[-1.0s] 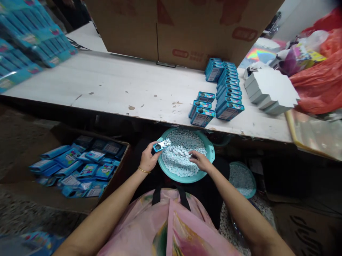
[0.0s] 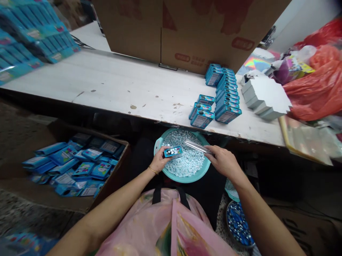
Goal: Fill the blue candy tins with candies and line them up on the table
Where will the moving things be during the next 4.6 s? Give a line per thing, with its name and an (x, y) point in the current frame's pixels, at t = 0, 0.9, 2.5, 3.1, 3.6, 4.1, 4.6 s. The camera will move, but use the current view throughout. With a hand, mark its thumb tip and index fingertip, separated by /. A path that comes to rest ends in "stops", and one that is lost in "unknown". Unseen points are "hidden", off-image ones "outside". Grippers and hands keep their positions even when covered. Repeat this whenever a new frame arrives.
narrow metal scoop: (197, 147) (226, 117) (250, 67) (184, 157) (182, 159) (181, 160) (191, 159)
blue candy tin: (173, 152) (201, 125) (215, 84) (214, 90) stops
bunch of blue candy tins: (202, 112) (202, 112) (213, 77) (213, 81) stops
blue candy tin: hidden hidden hidden hidden hidden (100, 164) (132, 171)
left hand: (172, 157)/(171, 148) (195, 131)/(198, 121) (214, 92)/(205, 76) (88, 138)/(77, 136) (110, 167)/(107, 165) (98, 163)/(91, 158) (132, 179)/(134, 167)
right hand: (206, 154)/(203, 148) (224, 126)/(224, 125) (248, 76)/(246, 71) (189, 165)/(187, 163) unknown

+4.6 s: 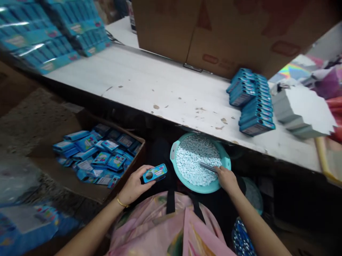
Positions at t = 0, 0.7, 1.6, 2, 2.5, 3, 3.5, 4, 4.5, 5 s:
narrow metal scoop: (208, 167) (210, 158) (211, 169) (196, 167) (212, 163) (216, 162) (193, 161) (209, 162) (216, 164) (199, 163)
blue candy tin: (154, 173) (183, 150) (190, 156) (186, 153) (193, 156) (192, 156) (182, 147) (192, 156) (190, 155) (183, 148)
left hand: (154, 181)/(156, 169) (189, 157)/(186, 148) (191, 163)/(190, 152) (185, 163)/(181, 151) (195, 161)/(197, 153) (194, 161)/(195, 153) (185, 153)/(183, 144) (192, 161)/(196, 152) (193, 160)/(194, 151) (186, 154)/(185, 146)
right hand: (216, 172)/(213, 167) (218, 167)/(214, 160) (220, 174)/(216, 169) (196, 171)/(194, 165) (223, 172)/(218, 165) (227, 170)/(225, 165) (199, 167)/(196, 162) (220, 170)/(216, 162) (226, 171)/(224, 166) (203, 169)/(201, 164)

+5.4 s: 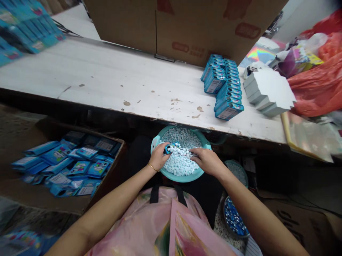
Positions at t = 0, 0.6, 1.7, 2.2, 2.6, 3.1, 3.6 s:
narrow metal scoop: (184, 152) (188, 140) (210, 75) (200, 110) (192, 137) (184, 163) hidden
blue candy tin: (171, 149) (169, 149) (214, 90) stops
blue candy tin: hidden hidden hidden hidden hidden (108, 169) (130, 173)
left hand: (170, 153)/(171, 144) (168, 156)/(175, 150) (103, 141)/(99, 137) (106, 175)/(103, 172) (110, 173)/(111, 170) (96, 172)/(101, 163) (129, 176)/(134, 166)
right hand: (192, 158)/(189, 152) (198, 149)/(198, 145) (217, 83)/(217, 77) unknown

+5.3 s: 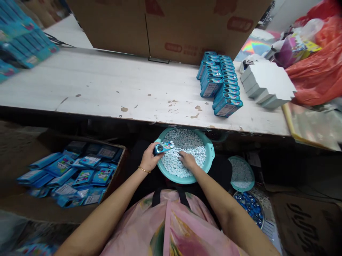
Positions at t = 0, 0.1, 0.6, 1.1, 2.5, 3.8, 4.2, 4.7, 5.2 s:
narrow metal scoop: (178, 154) (177, 154) (192, 153) (185, 153) (180, 159) (176, 156) (185, 157) (182, 154) (184, 161)
blue candy tin: (164, 147) (161, 147) (170, 148) (175, 152) (162, 144) (165, 148) (164, 146) (173, 153) (168, 150)
left hand: (164, 153)/(161, 145) (162, 152)/(158, 144) (173, 153)/(169, 145) (173, 156)/(175, 148) (163, 149)/(159, 143) (165, 153)/(162, 145) (164, 151)/(160, 143) (170, 156)/(172, 148) (168, 155)/(167, 147)
right hand: (180, 159)/(179, 154) (184, 159)/(182, 154) (205, 160)/(201, 154) (193, 158)/(193, 155) (187, 161)/(184, 157) (181, 160)/(178, 156) (193, 163)/(190, 156) (191, 159)/(189, 156) (192, 162)/(190, 160)

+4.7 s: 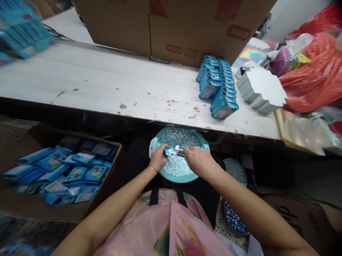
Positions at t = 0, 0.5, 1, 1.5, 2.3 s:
narrow metal scoop: (179, 152) (180, 160) (184, 158) (183, 156) (185, 140)
blue candy tin: (170, 151) (166, 148) (162, 148) (170, 151) (167, 142)
left hand: (167, 155)/(170, 147) (165, 153)/(164, 145) (161, 152)/(160, 144) (165, 157)/(169, 148) (167, 148)/(166, 139)
right hand: (188, 157)/(186, 154) (189, 161)/(186, 159) (194, 164)/(191, 158) (189, 161)/(187, 155) (190, 152)/(190, 144)

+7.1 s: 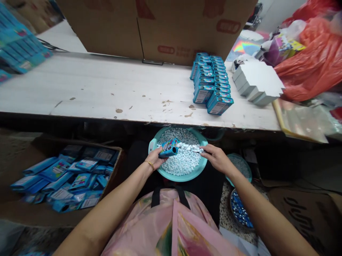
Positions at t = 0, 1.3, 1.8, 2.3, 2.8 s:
narrow metal scoop: (191, 148) (174, 139) (190, 144) (178, 147) (181, 146)
blue candy tin: (169, 149) (172, 154) (161, 152) (152, 150) (164, 148)
left hand: (163, 147)/(163, 146) (167, 150)/(172, 151) (162, 156)/(161, 149) (155, 154)/(152, 147) (167, 153)/(165, 145)
right hand: (202, 153)/(198, 148) (181, 154)/(177, 142) (198, 150)/(196, 149) (179, 150)/(178, 147) (191, 152)/(188, 146)

